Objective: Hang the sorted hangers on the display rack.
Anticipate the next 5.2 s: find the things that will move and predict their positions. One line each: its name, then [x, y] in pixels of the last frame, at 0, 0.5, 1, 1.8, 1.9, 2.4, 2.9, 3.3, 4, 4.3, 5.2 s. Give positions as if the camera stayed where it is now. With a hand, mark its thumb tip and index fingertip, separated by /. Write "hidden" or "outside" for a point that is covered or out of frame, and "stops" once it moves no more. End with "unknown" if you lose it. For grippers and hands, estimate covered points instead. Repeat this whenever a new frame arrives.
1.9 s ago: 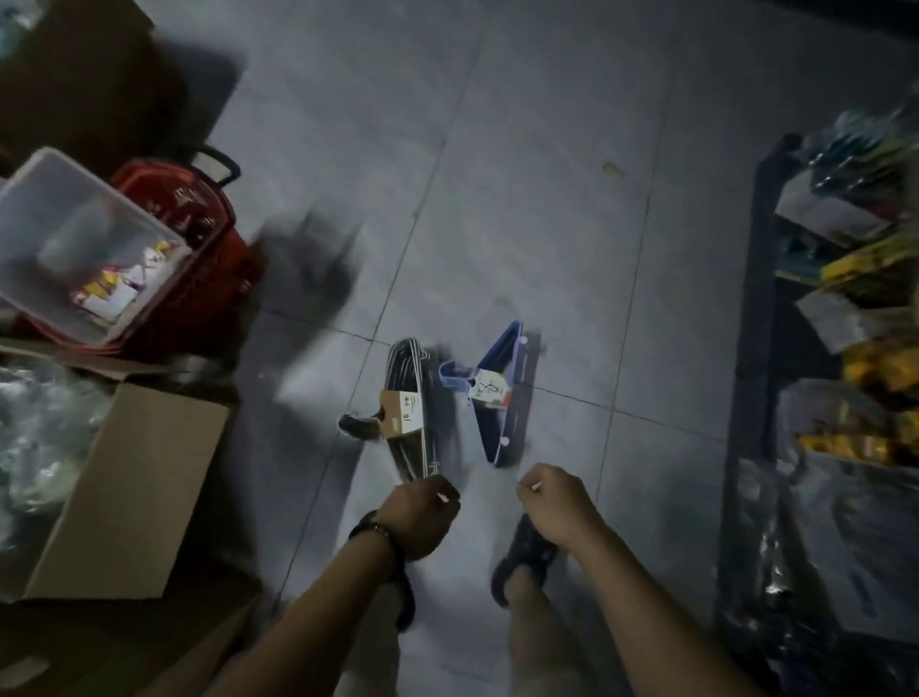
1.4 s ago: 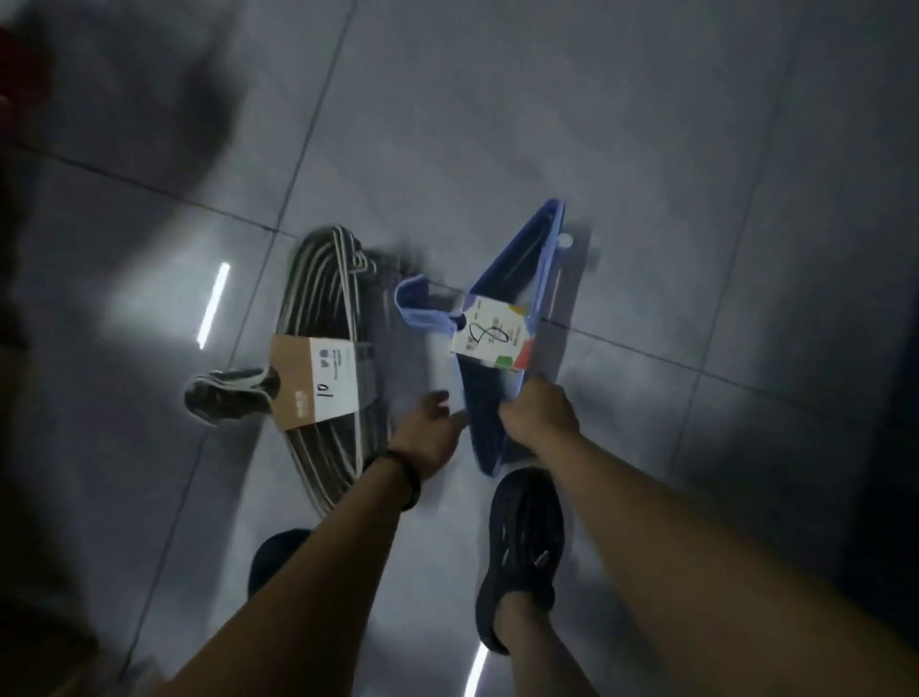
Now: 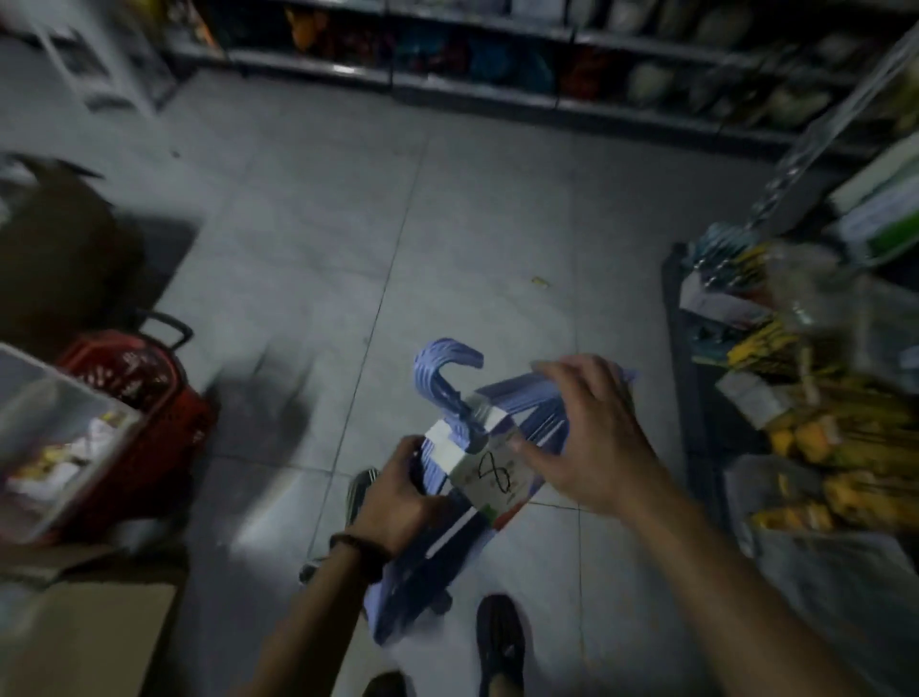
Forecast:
blue plastic hanger pack: [488, 481] [763, 666] hidden hidden hidden hidden hidden hidden hidden hidden hidden
blue plastic hanger pack: [452, 453] outside hidden hidden hidden hidden hidden hidden hidden hidden hidden
left hand: [459, 504]/[442, 458] outside/[754, 523] unknown
right hand: [511, 440]/[538, 366] outside unknown

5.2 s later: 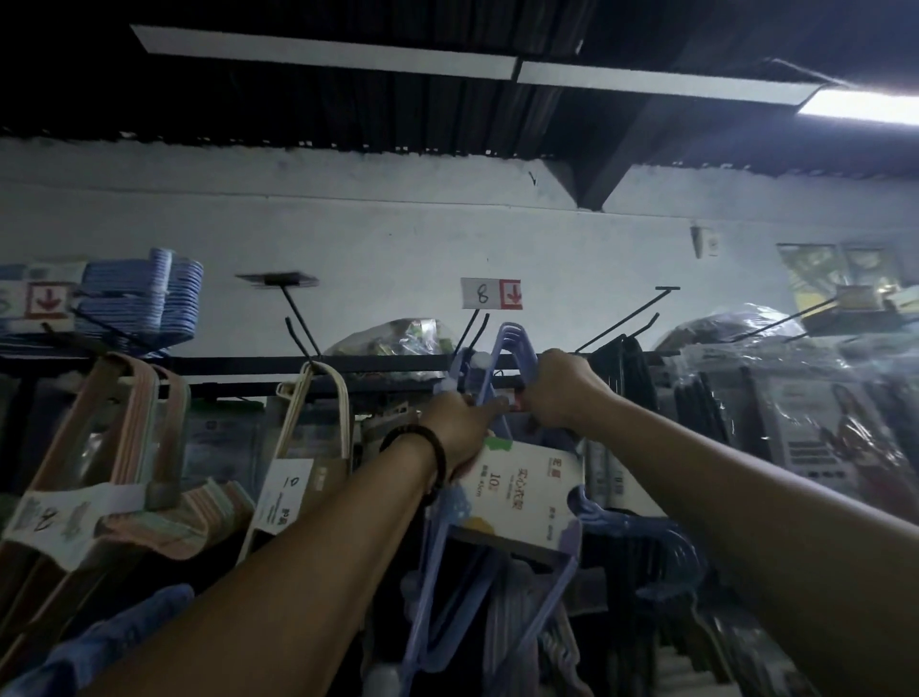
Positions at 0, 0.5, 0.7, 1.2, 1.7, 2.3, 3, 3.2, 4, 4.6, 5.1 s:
blue plastic hanger pack: [510, 496] [500, 467] [502, 465] [487, 490] [479, 492] [444, 511] stops
left hand: [502, 394]/[489, 418] [491, 426]/[481, 376] [486, 433]/[472, 373] [471, 467]/[459, 411] [453, 492]/[448, 453] unknown
right hand: [532, 393]/[542, 395] [538, 356]/[539, 359] [508, 353]/[517, 346] [501, 409]/[507, 389] [499, 420]/[510, 387] unknown

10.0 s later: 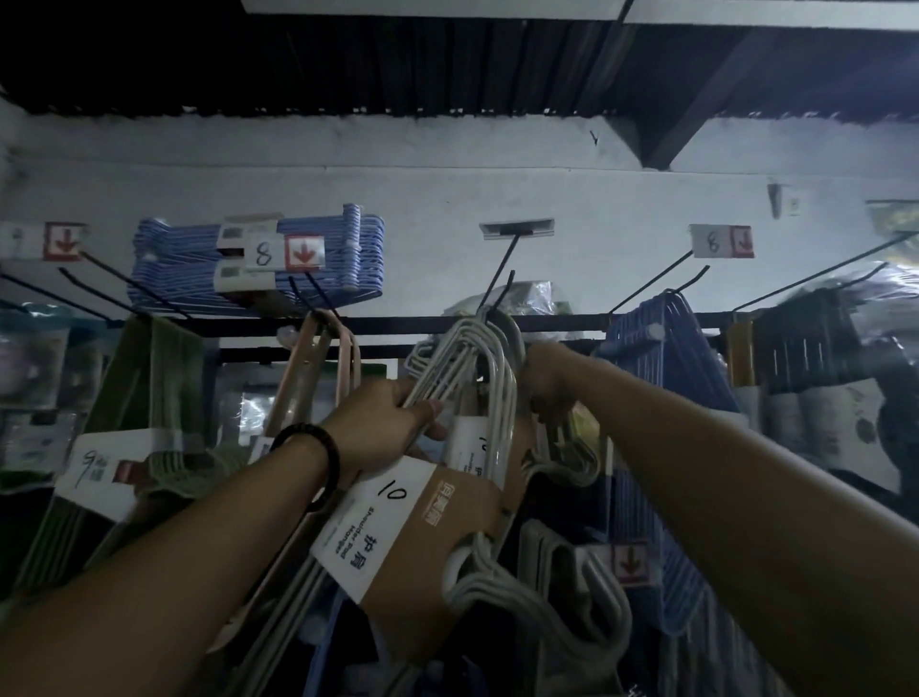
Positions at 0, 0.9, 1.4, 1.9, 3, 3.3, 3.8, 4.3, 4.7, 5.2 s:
gray hanger pack with brown label: [500, 446] [452, 489] hidden hidden hidden hidden hidden hidden hidden hidden
gray hanger pack with brown label: [409, 539] [508, 455] [501, 463] [522, 463] hidden hidden hidden hidden hidden hidden
left hand: [438, 397]/[447, 397] [506, 295]/[505, 324] [464, 397]/[469, 327] [476, 432]/[474, 371] unknown
right hand: [528, 413]/[531, 408] [561, 300]/[567, 294] [541, 326]/[550, 310] [528, 384]/[533, 388] unknown

